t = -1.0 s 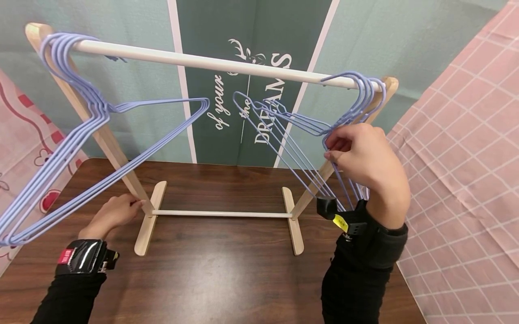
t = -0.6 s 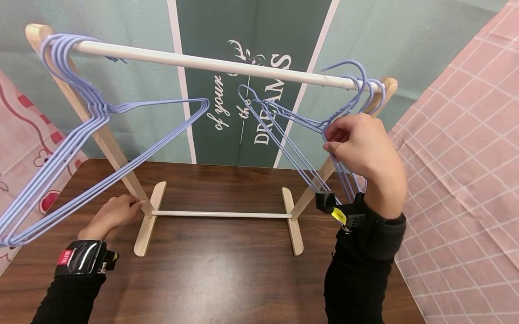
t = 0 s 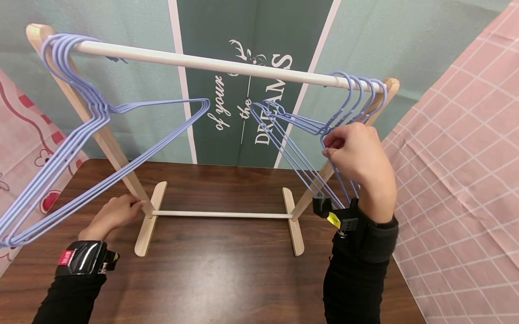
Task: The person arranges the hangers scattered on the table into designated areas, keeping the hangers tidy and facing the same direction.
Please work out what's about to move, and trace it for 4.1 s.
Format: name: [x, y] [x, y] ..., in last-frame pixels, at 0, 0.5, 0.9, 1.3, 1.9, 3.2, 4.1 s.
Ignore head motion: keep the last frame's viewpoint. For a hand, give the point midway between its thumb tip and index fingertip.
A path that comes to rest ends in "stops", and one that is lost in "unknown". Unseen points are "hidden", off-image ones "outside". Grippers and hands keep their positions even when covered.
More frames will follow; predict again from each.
right hand: [333, 148] [331, 148] [330, 148] [331, 147] [331, 148] [319, 154] [274, 189]

